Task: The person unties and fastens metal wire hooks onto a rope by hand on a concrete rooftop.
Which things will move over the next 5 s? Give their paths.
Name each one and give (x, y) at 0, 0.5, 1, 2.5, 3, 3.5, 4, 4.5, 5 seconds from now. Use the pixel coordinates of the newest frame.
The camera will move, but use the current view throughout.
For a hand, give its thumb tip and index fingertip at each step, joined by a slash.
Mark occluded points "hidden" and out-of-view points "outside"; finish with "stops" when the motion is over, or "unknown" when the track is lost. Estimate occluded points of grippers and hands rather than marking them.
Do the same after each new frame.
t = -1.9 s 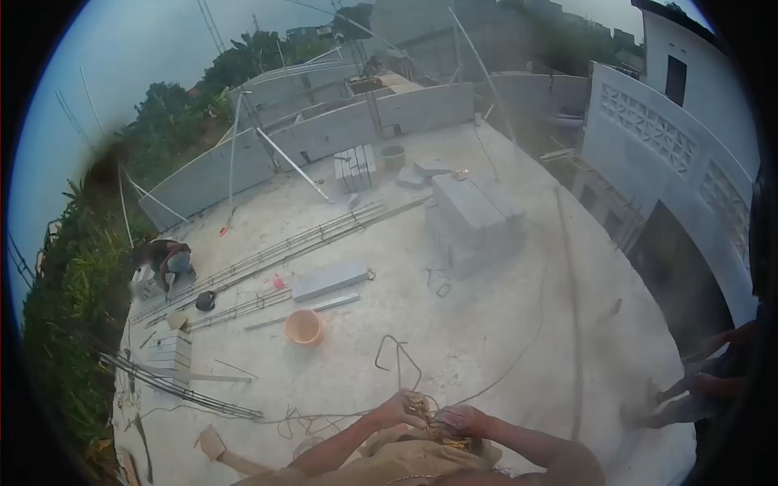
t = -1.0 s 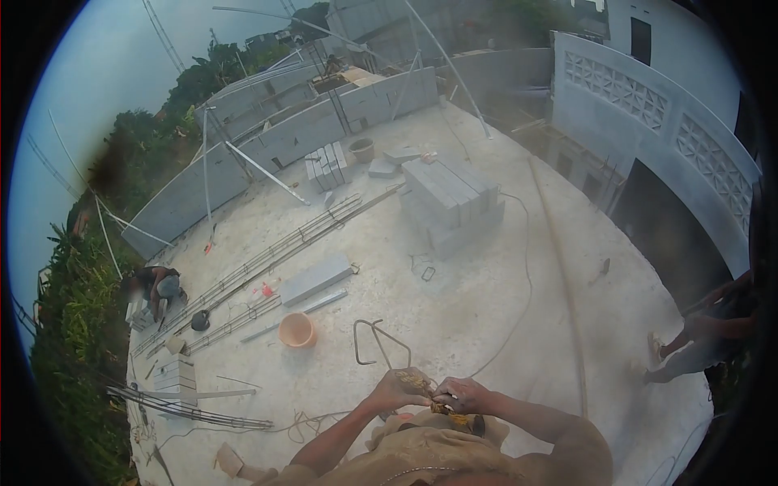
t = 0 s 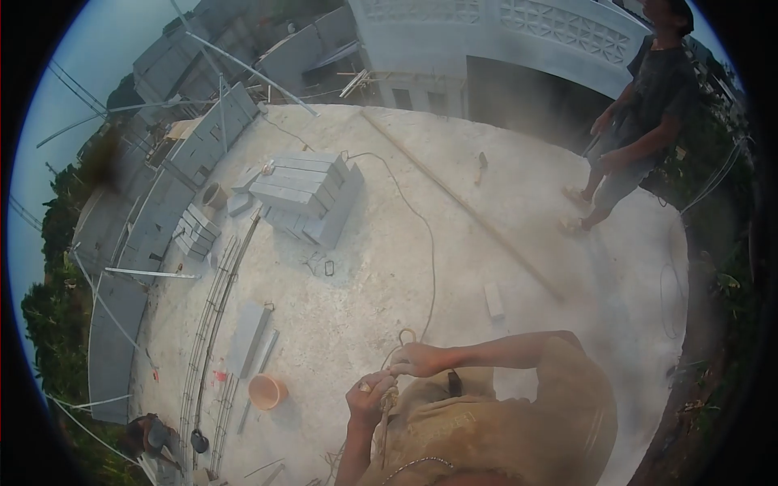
bent metal hook: (318, 394) (319, 389) (320, 385) (337, 383) (351, 384) (435, 417) (309, 406) (298, 400) (262, 388)
yellow knotted rope: (389, 391) (415, 386) (399, 374) (403, 385) (399, 387) (422, 392) (368, 386) (376, 401) (340, 388)
left hand: (394, 387)/(392, 379) (410, 389)/(411, 377) (404, 379)/(390, 366) (409, 396)/(401, 383) (406, 407)/(395, 394) (411, 401)/(402, 395) (364, 381)/(361, 379) (299, 380)/(315, 379) (251, 374)/(276, 364)
right hand: (393, 370)/(393, 368) (409, 373)/(418, 380) (419, 363)/(415, 357) (427, 386)/(421, 383) (416, 386)/(425, 382) (420, 387)/(421, 393) (400, 392)/(404, 395) (393, 405)/(399, 405) (386, 392)/(390, 395)

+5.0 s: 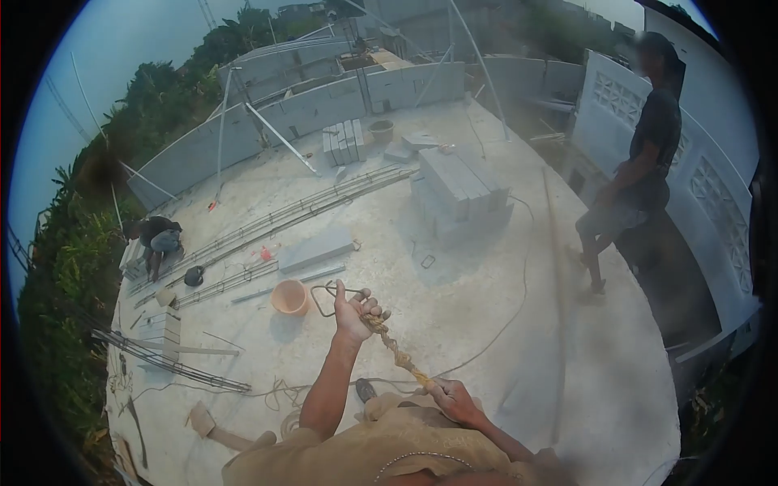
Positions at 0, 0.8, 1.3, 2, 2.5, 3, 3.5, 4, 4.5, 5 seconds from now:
bent metal hook: (334, 298) (334, 261) (348, 271) (370, 275) (364, 279) (324, 295) (325, 309) (355, 330) (294, 334) outside
yellow knotted rope: (397, 352) (396, 328) (393, 350) (424, 341) (430, 332) (392, 365) (373, 382) (399, 379) (311, 398) outside
left hand: (336, 281)/(365, 292) (326, 239)/(386, 257) (338, 250)/(384, 263) (388, 281)/(383, 265) (342, 268)/(363, 264) (295, 280)/(321, 295) (301, 298)/(331, 296) (356, 342)/(379, 336) (291, 354)/(306, 358) outside
right hand: (429, 385)/(424, 390) (446, 370)/(450, 381) (440, 376)/(441, 385) (480, 366)/(466, 380) (477, 361)/(461, 371) (458, 400)/(453, 408) (418, 422)/(411, 414) (422, 395)/(422, 397) (405, 387)/(404, 373) (301, 415)/(304, 404)

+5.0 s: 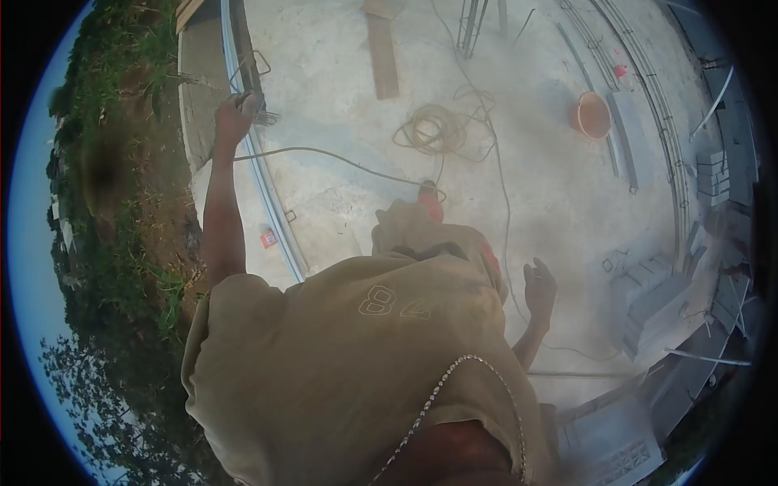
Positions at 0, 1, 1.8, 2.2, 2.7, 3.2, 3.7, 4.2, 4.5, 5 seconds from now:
bent metal hook: (249, 75) (292, 80) outside outside outside hidden hidden hidden hidden outside
yellow knotted rope: (310, 151) (307, 104) outside outside hidden hidden hidden hidden hidden outside
left hand: (252, 95)/(247, 94) (287, 87)/(296, 89) outside outside outside outside outside outside outside outside
right hand: (528, 266)/(538, 259) outside outside outside outside outside outside outside outside outside

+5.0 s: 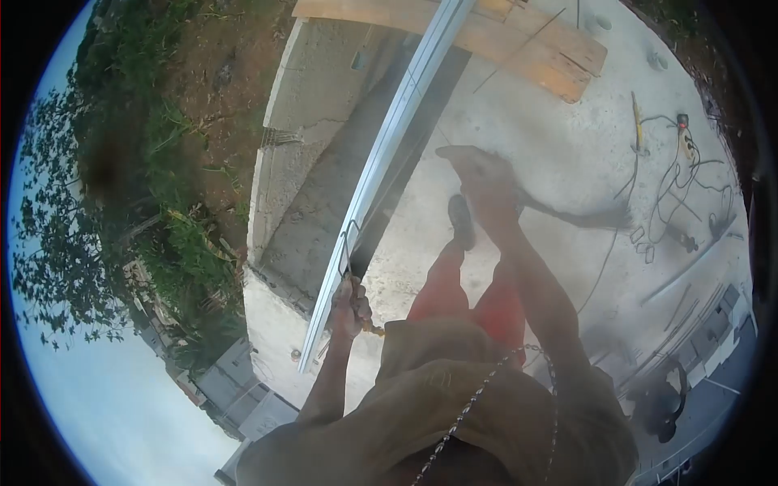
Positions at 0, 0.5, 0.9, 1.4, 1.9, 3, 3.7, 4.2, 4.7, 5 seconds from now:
bent metal hook: (349, 247) (354, 336) (363, 401) (343, 437) (362, 454) (370, 471) outside (344, 481) (342, 473) (353, 475)
yellow knotted rope: (370, 324) (396, 381) (424, 428) (401, 449) (402, 459) (406, 478) (370, 485) (373, 485) (372, 473) (373, 480)
thin tie wire strand: (428, 115) (386, 344) (357, 471) (366, 482) (382, 454) (377, 425) (369, 454) (363, 475) stops
left hand: (344, 281)/(357, 281) (368, 366)/(387, 358) (389, 417)/(398, 408) (362, 446)/(369, 436) (368, 460)/(372, 449) (387, 474)/(385, 469) outside/(351, 482) outside/(352, 484) (348, 472)/(353, 469) outside/(358, 485)
right hand: (455, 152)/(442, 152) (456, 370)/(458, 360) (347, 475)/(366, 467) (289, 475)/(299, 476) (280, 452)/(286, 458) (291, 418)/(287, 410) (351, 444)/(342, 441) (323, 473)/(331, 472) (324, 478)/(327, 475) (352, 478)/(353, 473)

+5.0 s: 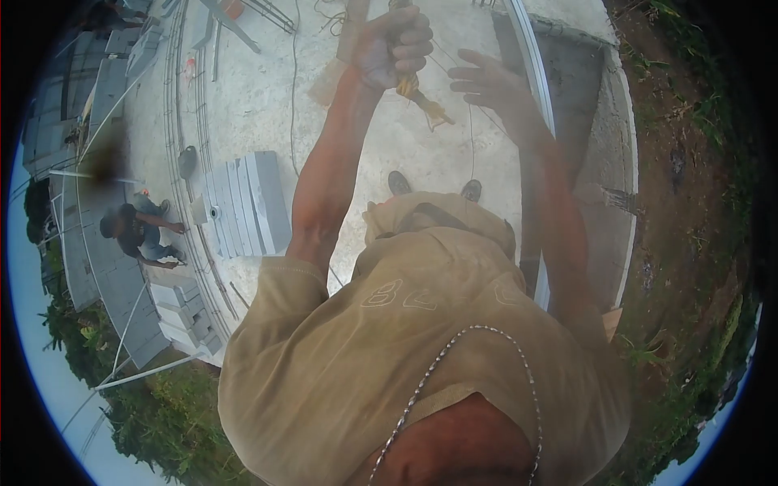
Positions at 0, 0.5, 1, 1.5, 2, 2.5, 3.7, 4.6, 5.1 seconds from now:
bent metal hook: (453, 46) (392, 38) (341, 37) (377, 44) (423, 56) (431, 75) (317, 52) (319, 92) (305, 79)
yellow knotted rope: (415, 90) (358, 93) (352, 109) (362, 114) (407, 137) (410, 158) (356, 126) (370, 155) (369, 127)
thin tie wire strand: (470, 128) (414, 127) (413, 150) (450, 127) (471, 91) (451, 148) (439, 153) (454, 146) (458, 156)
left hand: (409, 11)/(418, 26) (356, 18)/(374, 31) (346, 45)/(364, 53) (375, 67)/(389, 67) (377, 101)/(434, 107) (407, 98)/(435, 138) (331, 70)/(336, 72) (312, 112)/(337, 104) (311, 102)/(330, 81)
right hand: (475, 77)/(463, 60) (474, 163)/(460, 163) (448, 202)/(443, 203) (455, 201)/(446, 182) (457, 187)/(452, 168) (483, 170)/(475, 161) (502, 194)/(488, 196) (516, 193)/(508, 191) (518, 196)/(512, 196)

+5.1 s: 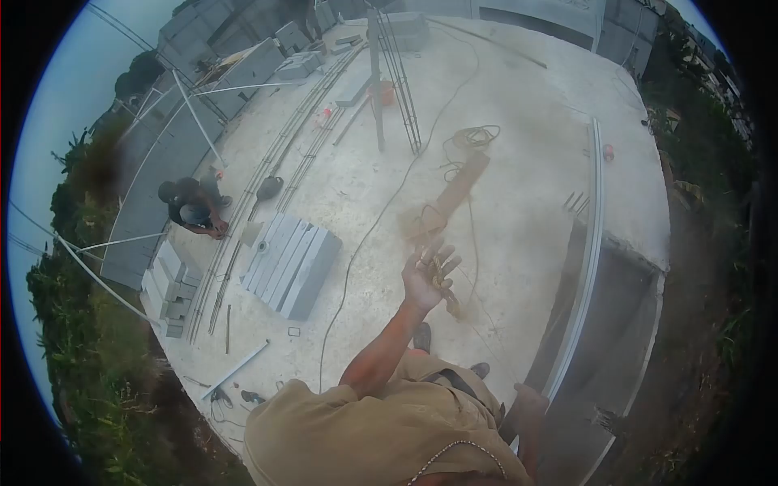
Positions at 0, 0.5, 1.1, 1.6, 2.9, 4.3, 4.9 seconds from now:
bent metal hook: (425, 228) (403, 223) (300, 122) (445, 241) (457, 293) hidden (489, 314)
yellow knotted rope: (446, 292) (428, 291) (378, 202) (444, 283) (435, 303) (238, 429) (440, 328)
thin tie wire strand: (493, 343) (492, 351) (475, 304) (493, 344) hidden hidden hidden
left hand: (420, 249)/(440, 240) (414, 245)/(425, 243) (337, 149)/(341, 156) (464, 273)/(462, 281) (449, 318)/(432, 322) (233, 483)/(329, 462) (446, 287)/(470, 314)
right hand: (520, 390)/(515, 388) (522, 389)/(516, 388) (507, 371)/(502, 367) (523, 393)/(522, 390) (501, 319)/(495, 322) (556, 289)/(546, 294) (525, 290)/(510, 303)

